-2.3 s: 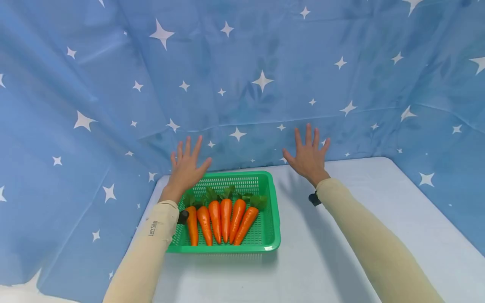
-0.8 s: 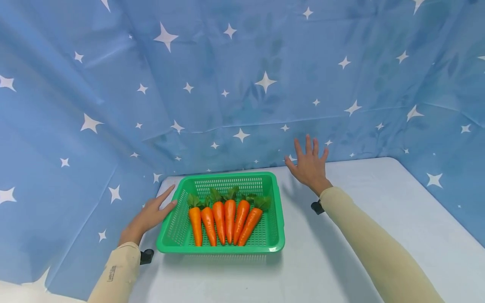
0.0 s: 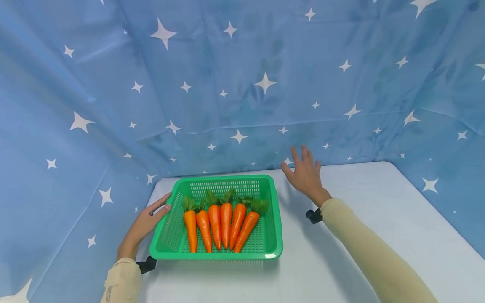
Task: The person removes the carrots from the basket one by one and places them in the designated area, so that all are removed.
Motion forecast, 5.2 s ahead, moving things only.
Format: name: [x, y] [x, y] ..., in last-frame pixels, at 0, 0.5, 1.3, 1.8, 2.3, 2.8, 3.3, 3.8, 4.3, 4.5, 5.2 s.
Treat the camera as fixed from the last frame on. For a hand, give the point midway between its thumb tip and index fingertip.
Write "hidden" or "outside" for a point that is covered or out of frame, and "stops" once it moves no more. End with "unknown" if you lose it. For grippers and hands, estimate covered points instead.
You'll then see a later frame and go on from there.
orange carrot with green leaves: [247, 229] [247, 229] [247, 229] [247, 229] [247, 229] [246, 225] [246, 225] [245, 223] [244, 222] [244, 220] [242, 215]
right hand: [291, 155] [280, 152] [250, 177] [245, 196] [242, 204] [238, 207] [241, 209] [243, 206] [243, 204] [243, 203] [243, 199]

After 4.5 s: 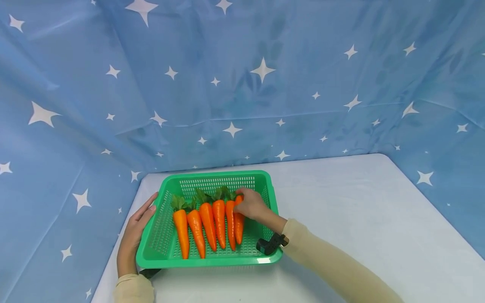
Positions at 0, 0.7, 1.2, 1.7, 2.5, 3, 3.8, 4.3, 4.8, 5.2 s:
orange carrot with green leaves: [239, 220] [238, 215] [237, 213] [250, 210] [269, 209] [285, 210] [290, 221] [291, 227] stops
right hand: [238, 202] [238, 197] [237, 194] [249, 190] [267, 187] [283, 188] [286, 201] [286, 208] stops

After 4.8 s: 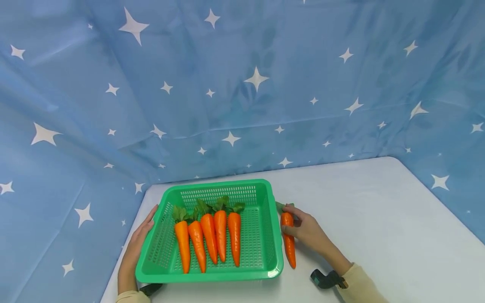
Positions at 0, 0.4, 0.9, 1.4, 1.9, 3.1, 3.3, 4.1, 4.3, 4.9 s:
orange carrot with green leaves: [289, 239] [286, 237] [292, 238] [293, 237] [292, 236] [271, 225] stops
right hand: [286, 219] [287, 217] [289, 215] [290, 212] [296, 207] [271, 181] [261, 180] [240, 185] [237, 188] [234, 203]

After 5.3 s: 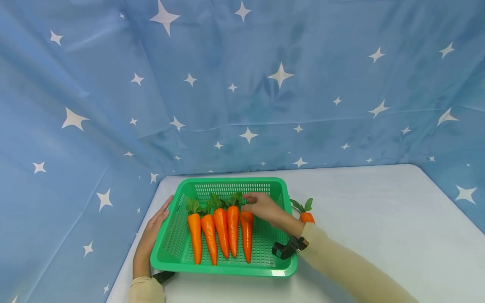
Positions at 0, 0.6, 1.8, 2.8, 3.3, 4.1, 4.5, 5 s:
orange carrot with green leaves: [247, 233] [246, 234] [250, 237] [244, 232] [243, 225] [251, 220] [265, 220] [289, 221]
right hand: [245, 204] [246, 209] [241, 219] [241, 212] [242, 204] [251, 196] [265, 195] [289, 196]

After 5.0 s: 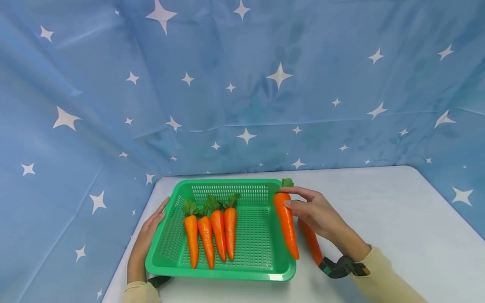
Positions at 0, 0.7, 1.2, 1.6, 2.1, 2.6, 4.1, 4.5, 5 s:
orange carrot with green leaves: [287, 224] [317, 233] [332, 233] [329, 236] [325, 237] [325, 238] [320, 235] stops
right hand: [287, 198] [315, 201] [329, 208] [328, 213] [324, 215] [324, 216] [326, 195] [313, 182] [289, 167]

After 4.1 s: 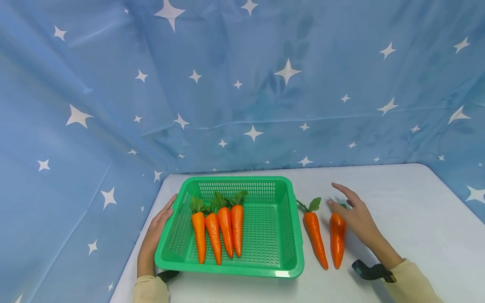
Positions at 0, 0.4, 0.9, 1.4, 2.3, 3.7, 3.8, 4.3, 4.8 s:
right hand: [334, 193] [321, 180] [296, 164] [276, 165] [245, 180] [231, 207] [230, 208] stops

